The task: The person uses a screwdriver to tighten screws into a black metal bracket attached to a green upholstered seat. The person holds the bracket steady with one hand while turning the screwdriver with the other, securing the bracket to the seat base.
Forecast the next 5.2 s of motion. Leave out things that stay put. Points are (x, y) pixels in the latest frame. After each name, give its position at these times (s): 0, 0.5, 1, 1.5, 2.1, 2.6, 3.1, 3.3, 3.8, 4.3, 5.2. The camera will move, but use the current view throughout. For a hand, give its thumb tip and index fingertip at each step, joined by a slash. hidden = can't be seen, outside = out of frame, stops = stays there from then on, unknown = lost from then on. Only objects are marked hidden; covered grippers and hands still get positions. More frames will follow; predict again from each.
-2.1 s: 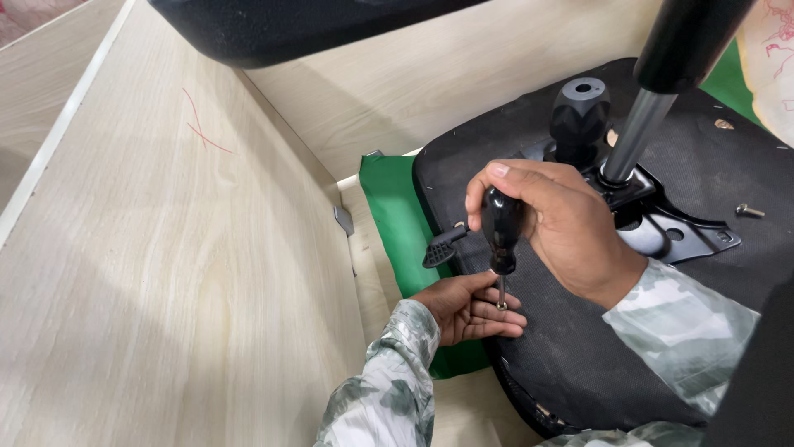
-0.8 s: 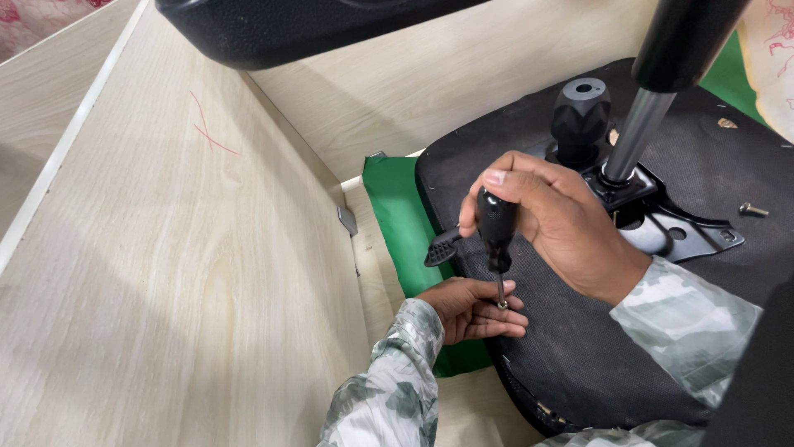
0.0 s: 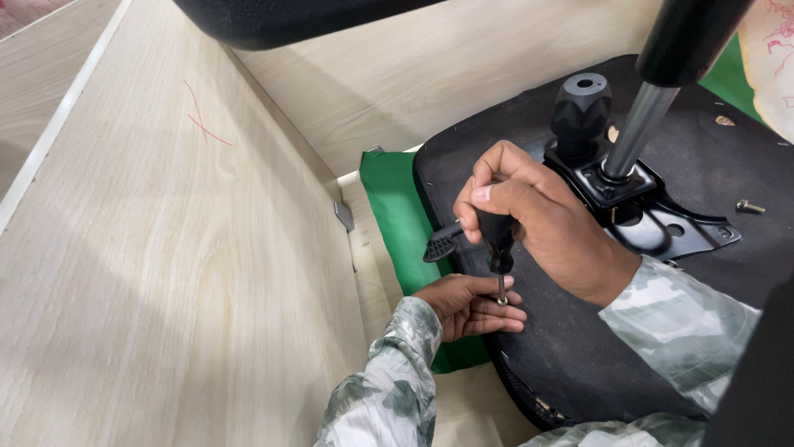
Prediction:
black-handled screwdriver: (499, 241) (486, 239) (504, 235) (493, 236) (487, 254) (511, 265) (589, 239) (597, 243) (551, 235) stops
silver screw: (501, 302) (503, 302) (502, 302) (503, 302) (504, 302) (517, 305) (507, 304) (503, 304) (492, 302) (503, 303) (510, 290)
left hand: (509, 278)/(512, 301) (510, 279)/(512, 301) (509, 281)/(510, 300) (509, 283)/(512, 300) (509, 283)/(513, 300) (511, 288)/(516, 300) (520, 312)/(516, 309) (515, 290)/(519, 300) (480, 288)/(485, 284) (497, 301)/(494, 299) (517, 302)/(513, 295)
right hand: (483, 183)/(478, 196) (472, 173)/(448, 206) (495, 170)/(484, 186) (491, 166)/(454, 196) (457, 205)/(452, 210) (474, 187)/(480, 239) (529, 154)/(549, 188) (530, 160)/(546, 190) (520, 238)/(535, 253) stops

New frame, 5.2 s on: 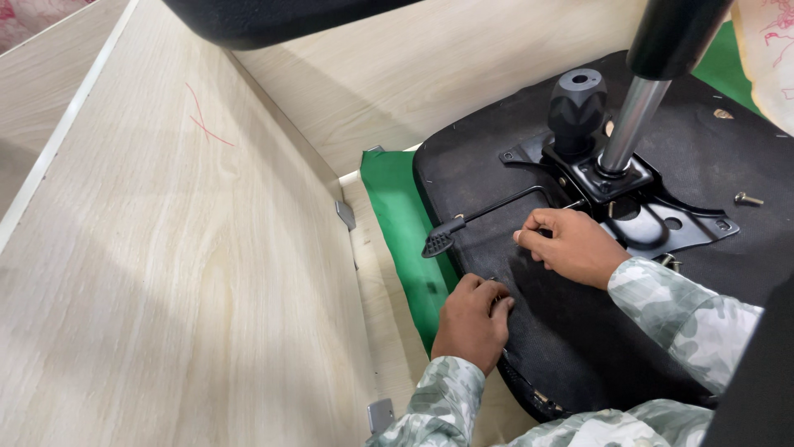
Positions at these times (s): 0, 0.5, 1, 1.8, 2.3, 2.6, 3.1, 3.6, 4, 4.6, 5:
black-handled screwdriver: (545, 232) (542, 236) (602, 271) (461, 157) (449, 138) (449, 142) (445, 140) (432, 163) (437, 165) (443, 159) (434, 159)
silver screw: (505, 285) (509, 279) (526, 266) stops
left hand: (511, 297)/(507, 290) (512, 280)/(504, 275) (494, 239)/(491, 237) (458, 208)/(465, 198) (449, 200)/(467, 200) (453, 207)/(464, 209) (457, 204)/(453, 206) (454, 202)/(451, 206) (465, 202)/(454, 210) (458, 204)/(455, 207) (456, 204)/(452, 207)
right hand: (517, 236)/(527, 250) (526, 251)/(523, 245) (522, 225)/(525, 221) (446, 141)/(441, 96) (433, 117)/(434, 73) (434, 155)/(431, 118) (428, 152)/(423, 117) (421, 123)/(412, 138) (438, 120)/(418, 152) (438, 97)/(424, 124) (413, 112)/(417, 131)

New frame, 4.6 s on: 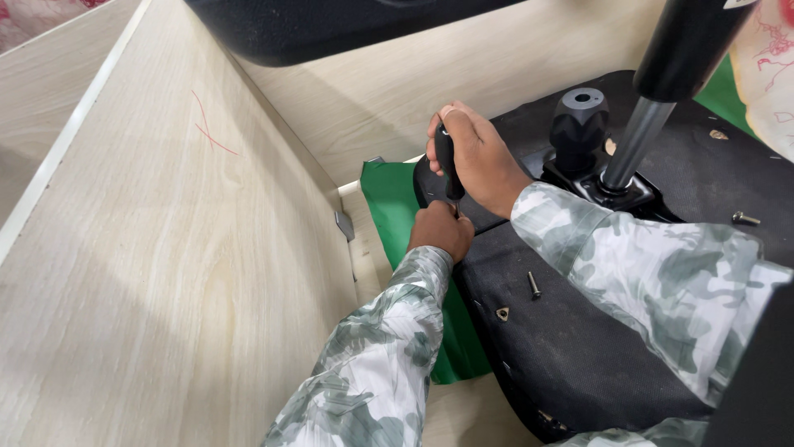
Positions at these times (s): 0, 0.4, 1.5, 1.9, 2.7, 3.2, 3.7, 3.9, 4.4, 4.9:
right hand: (448, 110)/(431, 137) (421, 125)/(424, 143) (425, 127)/(426, 140) (429, 126)/(419, 148) (433, 122)/(413, 150) (435, 117)/(425, 156) (439, 107)/(426, 155) (436, 132)/(430, 148) (438, 125)/(427, 145) (441, 120)/(430, 145)

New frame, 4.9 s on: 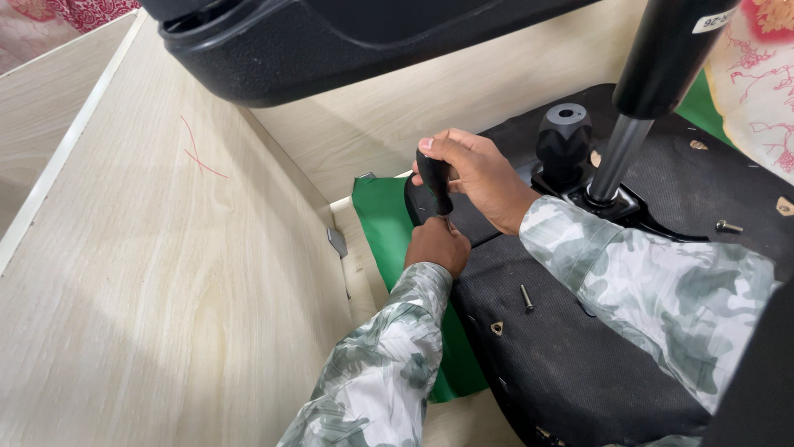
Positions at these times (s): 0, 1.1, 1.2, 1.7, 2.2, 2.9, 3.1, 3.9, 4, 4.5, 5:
right hand: (431, 141)/(421, 164) (443, 123)/(417, 175) (448, 124)/(417, 180) (444, 134)/(440, 152) (440, 136)/(424, 162) (440, 127)/(424, 158) (443, 125)/(425, 161) (435, 141)/(420, 160) (436, 136)/(426, 150) (438, 132)/(417, 156) (419, 149)/(416, 158)

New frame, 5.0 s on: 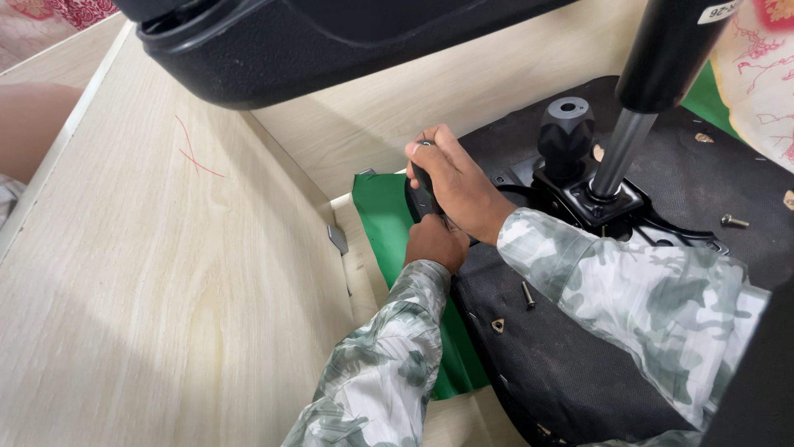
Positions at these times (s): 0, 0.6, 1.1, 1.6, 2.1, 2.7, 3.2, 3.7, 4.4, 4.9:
black-handled screwdriver: (428, 186) (445, 179) (436, 187) (442, 183) (446, 179) (442, 179) (441, 182) (434, 186) stops
right hand: (415, 145)/(412, 155) (437, 129)/(433, 144) (427, 144)/(407, 158) (435, 134)/(416, 158) (441, 122)/(419, 152) (442, 121)/(424, 153) (431, 136)/(428, 151) (427, 139)/(406, 167) (427, 137)/(414, 165) (421, 143)/(419, 152)

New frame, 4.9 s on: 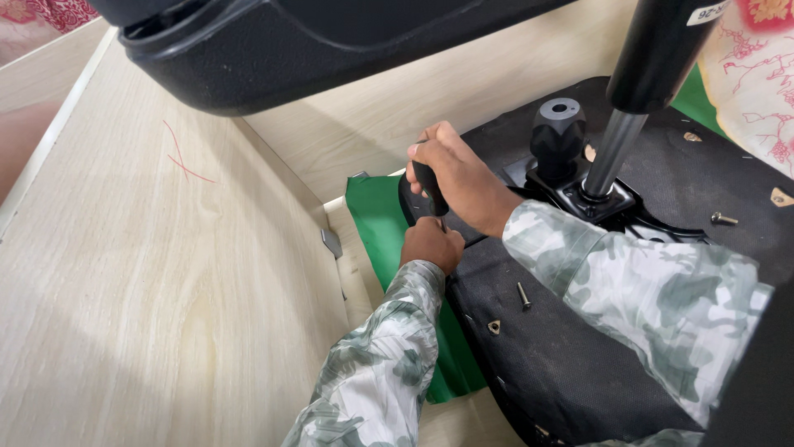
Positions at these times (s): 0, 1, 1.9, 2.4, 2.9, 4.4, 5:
right hand: (417, 145)/(416, 153) (436, 136)/(416, 148) (419, 148)/(418, 168) (421, 147)/(402, 174) (424, 140)/(405, 174) (423, 132)/(405, 165) (407, 142)/(411, 159)

